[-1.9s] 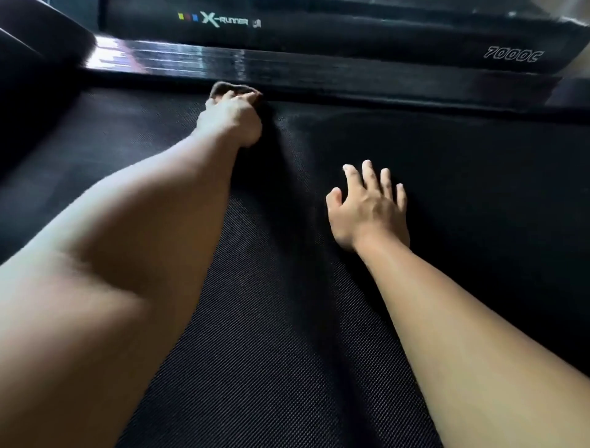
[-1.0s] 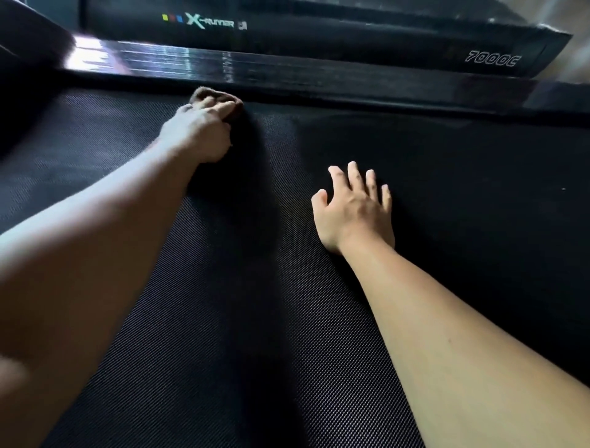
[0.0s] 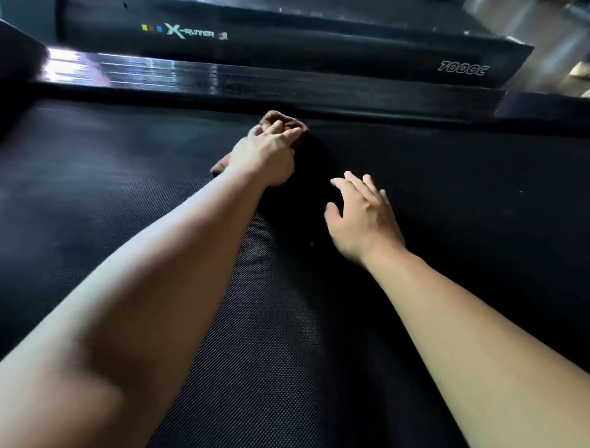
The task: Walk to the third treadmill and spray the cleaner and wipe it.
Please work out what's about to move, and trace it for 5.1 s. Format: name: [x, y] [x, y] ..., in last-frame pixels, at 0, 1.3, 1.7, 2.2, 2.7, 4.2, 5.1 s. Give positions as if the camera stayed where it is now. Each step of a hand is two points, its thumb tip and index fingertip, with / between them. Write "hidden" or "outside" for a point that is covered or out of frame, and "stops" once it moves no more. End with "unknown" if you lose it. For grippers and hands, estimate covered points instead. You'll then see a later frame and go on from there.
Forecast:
brown cleaning cloth: [279, 125] [322, 176] [257, 121] [344, 213] [400, 190] [369, 178] [426, 184]
left hand: [294, 154]/[302, 133] [316, 209]/[333, 185] [271, 147]/[271, 119] [348, 247]/[344, 217] [426, 218]/[399, 193] [374, 206]/[370, 177] [435, 218]/[421, 194]
right hand: [331, 200]/[334, 176] [386, 219]/[389, 198] [387, 219]/[391, 197] [413, 221]/[406, 203] [522, 246]/[510, 220] [520, 246]/[512, 214] [521, 246]/[514, 214]

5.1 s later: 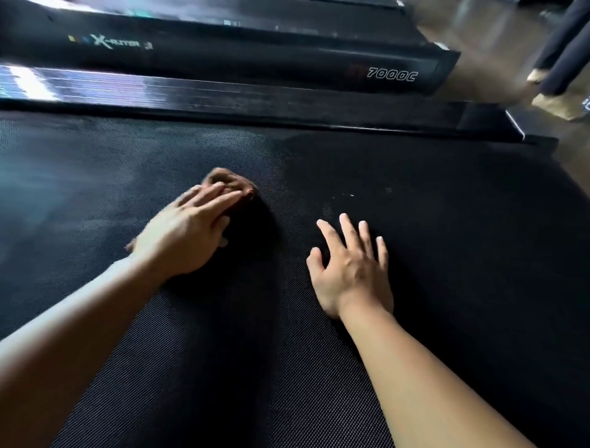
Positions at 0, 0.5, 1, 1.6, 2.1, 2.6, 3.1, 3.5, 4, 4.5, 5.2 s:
brown cleaning cloth: [227, 187] [246, 151] [190, 195] [269, 220] [225, 191] [345, 229] [286, 180] [350, 278] [257, 171] [351, 168] [278, 131]
left hand: [227, 220]/[236, 196] [256, 178]/[263, 158] [190, 229]/[198, 202] [267, 259]/[280, 230] [234, 220]/[238, 185] [344, 270]/[352, 243] [290, 208]/[297, 180] [332, 321]/[360, 297] [259, 201]/[265, 175] [355, 196]/[365, 171] [290, 156]/[296, 129]
right hand: [315, 248]/[321, 216] [315, 248]/[323, 217] [315, 248]/[323, 217] [316, 249]/[323, 216] [331, 248]/[334, 224] [384, 250]/[387, 224] stops

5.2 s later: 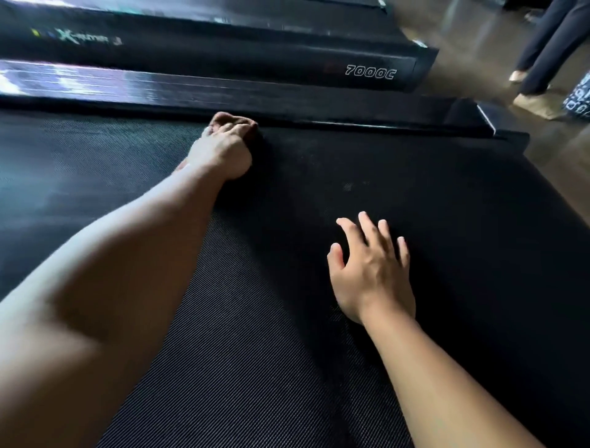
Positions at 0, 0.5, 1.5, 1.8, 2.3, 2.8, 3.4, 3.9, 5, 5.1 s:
brown cleaning cloth: [231, 124] [260, 163] [256, 184] [237, 182] [279, 250] [318, 202] [352, 229] [343, 153] [387, 145] [421, 174]
left hand: [245, 150]/[253, 122] [261, 198]/[274, 170] [262, 209]/[272, 180] [263, 209]/[251, 187] [291, 293]/[287, 252] [346, 238]/[323, 213] [387, 279]/[349, 239] [367, 201]/[337, 176] [407, 184]/[396, 157] [422, 202]/[430, 178]
right hand: [337, 243]/[341, 216] [336, 244]/[340, 217] [338, 243]/[341, 217] [343, 244]/[346, 220] [415, 278]/[411, 246] [480, 281]/[477, 250] [480, 281]/[478, 248] stops

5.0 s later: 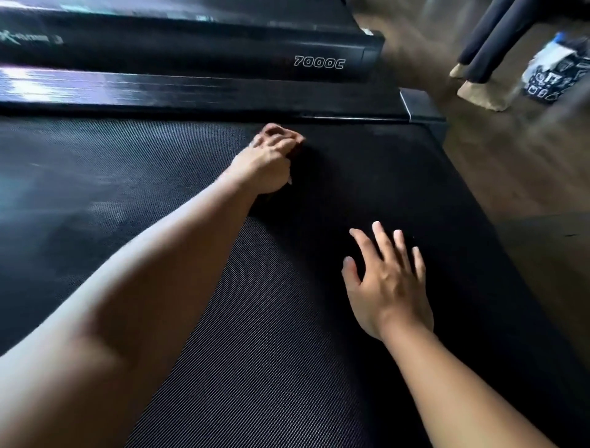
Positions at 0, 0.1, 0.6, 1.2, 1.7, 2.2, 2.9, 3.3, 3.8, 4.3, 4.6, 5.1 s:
brown cleaning cloth: [279, 135] [309, 161] [204, 141] [309, 196] [274, 166] [247, 221] [299, 231] [250, 187] [420, 225] [289, 178] [357, 151] [303, 171]
left hand: [298, 172]/[296, 146] [311, 189]/[322, 165] [211, 165]/[209, 139] [308, 226]/[320, 199] [282, 191]/[288, 162] [243, 258]/[257, 225] [294, 271]/[307, 240] [264, 214]/[260, 183] [439, 268]/[433, 224] [302, 206]/[295, 174] [374, 182]/[366, 159] [308, 198]/[309, 173]
right hand: [349, 259]/[354, 227] [348, 259]/[355, 228] [349, 258]/[352, 229] [349, 258]/[355, 226] [349, 258]/[355, 226] [349, 258]/[355, 227] [352, 259]/[356, 230] [403, 250]/[402, 230] [462, 239]/[456, 218] stops

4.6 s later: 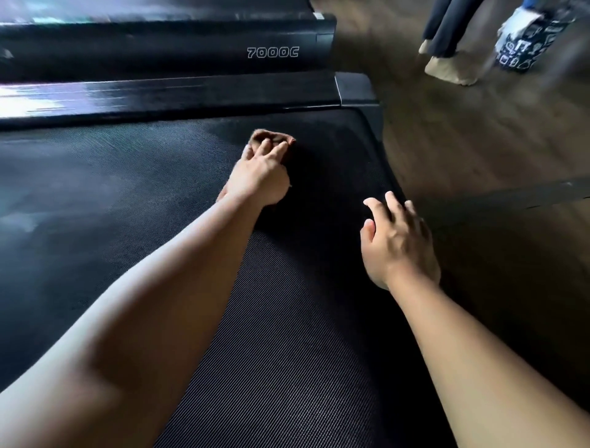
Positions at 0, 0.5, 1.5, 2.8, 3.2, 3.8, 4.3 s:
brown cleaning cloth: [270, 142] [215, 167] [210, 134] [308, 134] [292, 183] [344, 206] [298, 138]
left hand: [287, 171]/[285, 148] [221, 194]/[226, 168] [218, 158]/[221, 135] [310, 161]/[323, 137] [285, 215]/[298, 193] [338, 240]/[353, 216] [302, 161]/[311, 137]
right hand: [371, 223]/[369, 201] [370, 223]/[369, 201] [370, 222]/[368, 198] [369, 222]/[370, 198] [372, 222]/[371, 200] [390, 237]/[389, 214] [398, 250]/[404, 224]

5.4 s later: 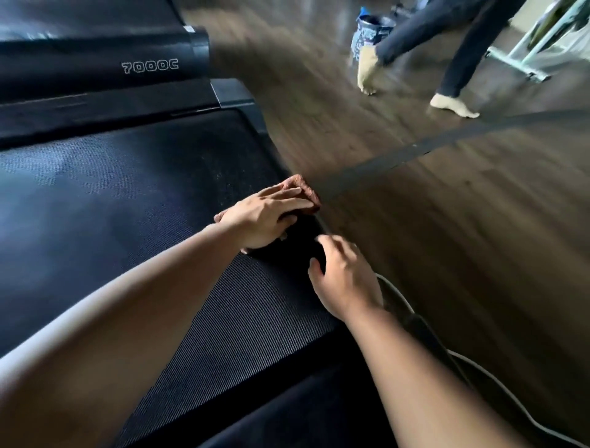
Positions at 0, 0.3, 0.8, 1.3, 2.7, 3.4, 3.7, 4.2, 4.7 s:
brown cleaning cloth: [295, 196] [318, 240] [320, 306] [249, 316] [226, 301] [206, 310] [206, 307] [182, 326] outside
left hand: [292, 216]/[310, 197] [319, 266]/[340, 244] [320, 340]/[343, 311] [250, 331]/[242, 290] outside/[114, 432] outside/[117, 433] outside/[117, 435] outside/[96, 443] outside
right hand: [314, 260]/[317, 242] [345, 327]/[355, 297] [347, 382]/[360, 339] [337, 410]/[350, 357] [183, 335]/[220, 290] [179, 340]/[200, 283] [197, 328]/[202, 286] [178, 346]/[181, 301] outside

